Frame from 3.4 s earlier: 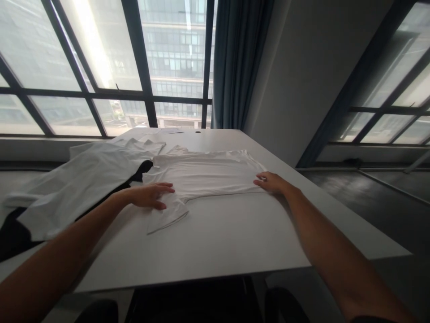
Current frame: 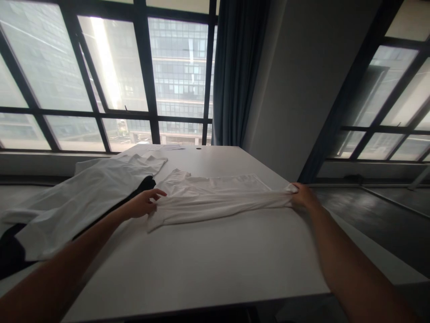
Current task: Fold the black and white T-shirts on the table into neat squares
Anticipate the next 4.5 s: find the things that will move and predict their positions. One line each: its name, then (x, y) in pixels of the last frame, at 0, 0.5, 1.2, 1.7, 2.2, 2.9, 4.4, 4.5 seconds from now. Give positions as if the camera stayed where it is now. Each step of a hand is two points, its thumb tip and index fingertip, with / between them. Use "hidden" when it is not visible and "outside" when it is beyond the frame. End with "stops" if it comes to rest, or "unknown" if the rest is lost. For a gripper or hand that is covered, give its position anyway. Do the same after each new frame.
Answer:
left hand: (160, 208)/(166, 198) (165, 218)/(172, 206) (148, 212)/(156, 209) (170, 203)/(168, 203) (168, 193)/(167, 192) (171, 200)/(170, 202) (163, 209)/(164, 199) (162, 210)/(162, 198)
right hand: (291, 196)/(288, 186) (283, 194)/(281, 185) (292, 200)/(286, 195) (276, 200)/(274, 198) (265, 186)/(264, 182) (265, 197)/(263, 193) (190, 201)/(190, 189) (191, 206)/(192, 192)

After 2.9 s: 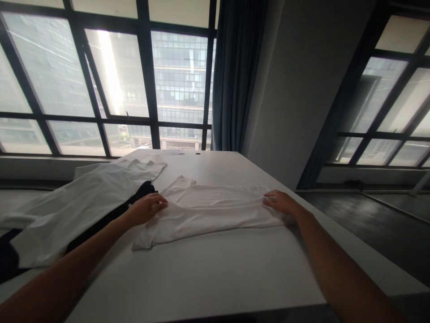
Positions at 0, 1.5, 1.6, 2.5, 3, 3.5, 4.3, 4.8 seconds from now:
white T-shirt: (215, 210) (222, 205) (225, 203) (232, 200) (228, 201) (225, 203) (213, 207) (216, 208)
left hand: (168, 205)/(168, 207) (161, 215)/(162, 204) (159, 216)/(160, 203) (165, 227)/(168, 218) (159, 241)/(169, 210) (171, 201)/(173, 196) (170, 214)/(174, 206) (167, 202)/(172, 205)
right hand: (263, 203)/(261, 198) (188, 207)/(188, 194) (189, 211)/(190, 197) (189, 183)/(189, 178) (191, 174)/(187, 170) (182, 202)/(180, 188) (252, 195)/(244, 190) (281, 203)/(270, 198)

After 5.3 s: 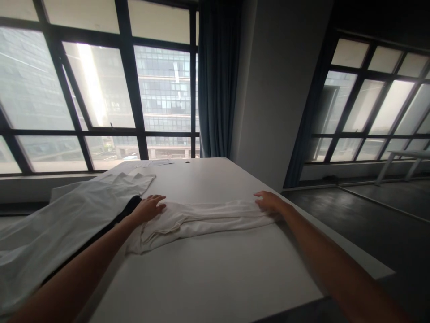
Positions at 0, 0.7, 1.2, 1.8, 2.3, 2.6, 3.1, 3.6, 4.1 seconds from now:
white T-shirt: (210, 219) (207, 211) (194, 205) (195, 206) stops
left hand: (165, 207)/(166, 202) (167, 209)/(167, 204) (152, 216)/(152, 206) (134, 230)/(133, 221) unknown
right hand: (258, 203)/(254, 198) (243, 196)/(245, 196) (234, 197)/(236, 191) (260, 197)/(258, 194) (256, 201)/(258, 201) (260, 195)/(261, 195) (257, 201)/(258, 200) (251, 206)/(253, 205) (257, 202)/(257, 201)

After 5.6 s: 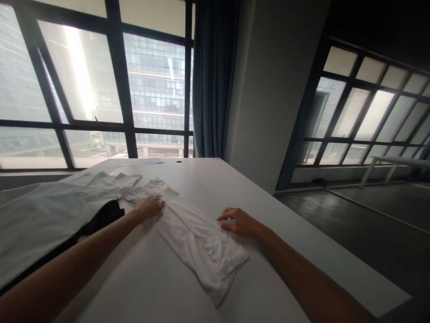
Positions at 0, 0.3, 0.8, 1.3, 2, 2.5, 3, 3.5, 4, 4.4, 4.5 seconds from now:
white T-shirt: (188, 229) (190, 232) (191, 237) (181, 236) (179, 221) (169, 214) (170, 219) (169, 225) (164, 226) (167, 227) (167, 229)
left hand: (164, 208)/(164, 200) (185, 214)/(179, 203) (180, 220)/(180, 204) (185, 213)/(184, 204) (155, 243)/(163, 222) (153, 238)/(159, 238) (160, 282)/(162, 267) (149, 265)/(153, 265) (153, 288)/(157, 277) (142, 268)/(145, 271) (143, 276)/(144, 279)
right hand: (221, 227)/(216, 223) (213, 231)/(208, 229) (216, 230)/(211, 219) (207, 244)/(201, 246) (174, 188)/(175, 185) (174, 213)/(176, 212) (188, 263)/(184, 255) (206, 245)/(196, 243) (178, 274)/(177, 265) (206, 257)/(189, 257) (207, 254)/(191, 258)

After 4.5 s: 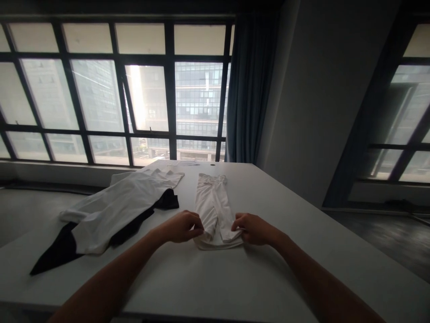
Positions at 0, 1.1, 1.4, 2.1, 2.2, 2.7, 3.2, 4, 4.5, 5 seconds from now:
left hand: (203, 233)/(203, 236) (209, 248)/(215, 235) (212, 253)/(211, 242) (216, 234)/(210, 240) (211, 237)/(206, 242) (198, 233)/(210, 236) (204, 207)/(205, 209) (205, 233)/(206, 218) (197, 223)/(203, 224) (199, 204)/(198, 210)
right hand: (245, 234)/(232, 235) (228, 232)/(222, 223) (220, 239)/(218, 239) (221, 223)/(220, 223) (220, 232)/(218, 231) (236, 236)/(226, 233) (232, 208)/(228, 211) (230, 231)/(223, 219) (230, 219)/(224, 220) (233, 201)/(228, 203)

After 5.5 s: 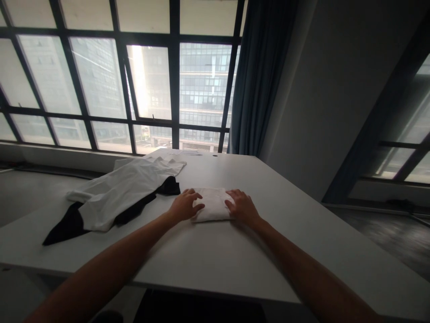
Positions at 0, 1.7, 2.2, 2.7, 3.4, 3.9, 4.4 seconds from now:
white T-shirt: (212, 204) (304, 205) (323, 214) (329, 217) (323, 214) stops
white T-shirt: (124, 187) (124, 187) (124, 187) (123, 186) (122, 184) (144, 175) (198, 181)
left hand: (204, 206)/(203, 201) (204, 215)/(204, 205) (188, 196)/(188, 194) (149, 185)/(149, 185) (163, 169)/(164, 170) (182, 189)/(185, 184) (179, 201)/(183, 193)
right hand: (226, 201)/(224, 192) (287, 200)/(295, 202) (296, 204)/(295, 203) (291, 196)/(294, 195) (238, 196)/(235, 190) (199, 176)/(193, 173) unknown

